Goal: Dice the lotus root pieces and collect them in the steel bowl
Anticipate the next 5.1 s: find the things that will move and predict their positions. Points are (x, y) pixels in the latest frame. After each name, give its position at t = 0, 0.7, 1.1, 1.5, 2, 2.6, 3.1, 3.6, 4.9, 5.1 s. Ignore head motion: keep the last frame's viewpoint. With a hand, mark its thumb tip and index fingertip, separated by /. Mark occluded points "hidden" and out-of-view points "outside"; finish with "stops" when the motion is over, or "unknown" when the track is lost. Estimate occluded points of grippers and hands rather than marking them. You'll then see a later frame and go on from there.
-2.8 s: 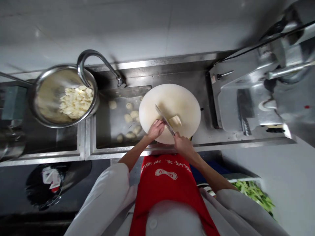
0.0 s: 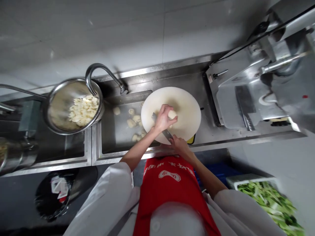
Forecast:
steel cleaver: (165, 132) (159, 128) (153, 120) (166, 121) (162, 119) (157, 122) (178, 120) (174, 132) (173, 125) (175, 126)
peeled lotus root piece: (172, 115) (156, 129) (153, 130) (162, 129) (161, 129) (159, 130) (162, 128) (170, 123) hidden hidden
left hand: (175, 119)/(173, 111) (158, 132)/(160, 130) (153, 131)/(157, 128) (162, 134)/(160, 127) (158, 134)/(159, 132) (156, 135)/(158, 133) (163, 133)/(162, 125) (172, 130)/(176, 121) unknown
right hand: (171, 140)/(172, 140) (169, 141)/(170, 142) (163, 131)/(165, 131) (175, 136)/(177, 136) (168, 134)/(171, 133) (164, 136)/(167, 136) (180, 132)/(182, 135) (171, 140)/(173, 144) (174, 134)/(175, 135) (173, 135)/(176, 135)

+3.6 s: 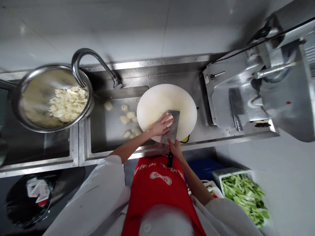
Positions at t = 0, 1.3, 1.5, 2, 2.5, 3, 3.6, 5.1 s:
steel cleaver: (171, 131) (171, 125) (172, 125) (172, 125) (173, 122) (173, 121) (164, 114) (192, 113)
peeled lotus root piece: hidden hidden hidden (128, 129) (148, 117) (159, 117) (158, 116) (174, 115)
right hand: (168, 139)/(170, 143) (171, 133)/(172, 134) (170, 135)/(173, 134) (172, 135)/(174, 135) (177, 134)/(178, 134) (180, 136)/(181, 137) (172, 131)/(173, 131) (196, 124)/(196, 125)

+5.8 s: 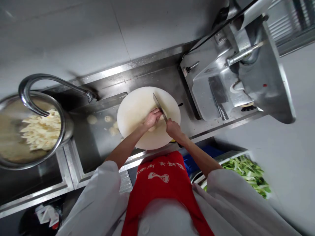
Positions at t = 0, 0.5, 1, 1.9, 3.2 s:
steel cleaver: (161, 108) (181, 121) (157, 124) (150, 123) (148, 130)
peeled lotus root piece: (157, 119) (157, 121) (152, 128) (149, 131) (148, 131)
left hand: (162, 115)/(164, 118) (158, 128)/(166, 117) (159, 135)/(151, 122) (152, 128)/(153, 128) (148, 132)/(149, 132)
right hand: (170, 124)/(170, 124) (186, 133)/(187, 134) (164, 141)/(164, 138) (159, 139)/(160, 138) (155, 146)/(157, 146)

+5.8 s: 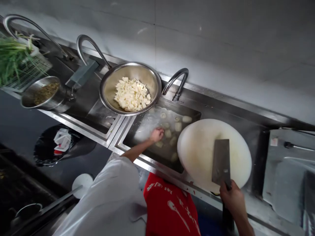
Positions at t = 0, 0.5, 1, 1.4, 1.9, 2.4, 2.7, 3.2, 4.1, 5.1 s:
steel cleaver: (222, 167) (221, 175) (221, 174) (222, 168) (223, 176) (210, 150) (223, 157) (218, 146) (239, 156) (227, 163)
peeled lotus root piece: hidden hidden (159, 129) (207, 159) (204, 157) (204, 156) (214, 159) (216, 157) (224, 159) (221, 165)
right hand: (220, 182)/(223, 186) (217, 189)/(220, 194) (219, 186)/(218, 186) (227, 188)/(226, 189) (234, 206)/(233, 206) (217, 173)/(216, 172) (228, 177)/(228, 177) (222, 170)/(219, 169) (245, 179)/(243, 178) (230, 187)/(226, 184)

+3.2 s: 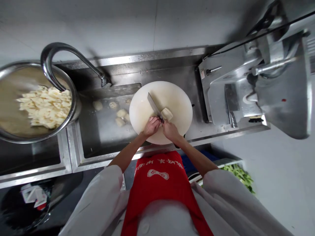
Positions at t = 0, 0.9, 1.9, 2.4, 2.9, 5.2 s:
steel cleaver: (156, 108) (173, 106) (168, 116) (167, 118) (165, 120) (132, 122)
peeled lotus root piece: (160, 117) (164, 116) (163, 122) (161, 122) (159, 123) (31, 111)
left hand: (160, 124)/(162, 123) (167, 124)/(169, 115) (163, 121)/(162, 115) (164, 122)/(165, 122) (162, 121)/(163, 123) (35, 109)/(36, 105)
right hand: (165, 125)/(166, 125) (181, 120)/(183, 120) (175, 134)/(175, 132) (172, 136)/(172, 135) (170, 137)/(170, 135) (135, 134)/(139, 135)

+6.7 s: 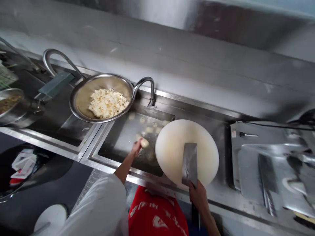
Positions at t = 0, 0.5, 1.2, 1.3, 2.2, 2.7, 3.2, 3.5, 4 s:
steel cleaver: (190, 168) (193, 163) (191, 166) (191, 166) (192, 156) (199, 146) (206, 167) (199, 158) (214, 167)
peeled lotus root piece: (144, 142) (178, 151) (178, 152) (177, 152) (184, 153) (183, 151) (191, 154) stops
left hand: (138, 134)/(141, 137) (178, 162)/(185, 154) (181, 158)/(182, 157) (181, 158)/(182, 157) (184, 158)/(187, 158) (189, 156)/(190, 155) (195, 155)/(195, 156) (195, 155)/(196, 156) (186, 164)/(199, 158)
right hand: (190, 181)/(188, 183) (198, 181)/(199, 183) (202, 191)/(202, 192) (201, 192)/(201, 193) (199, 178)/(200, 180) (205, 165)/(206, 165) (215, 192)/(214, 193) (206, 181)/(205, 182) (217, 186)/(217, 188)

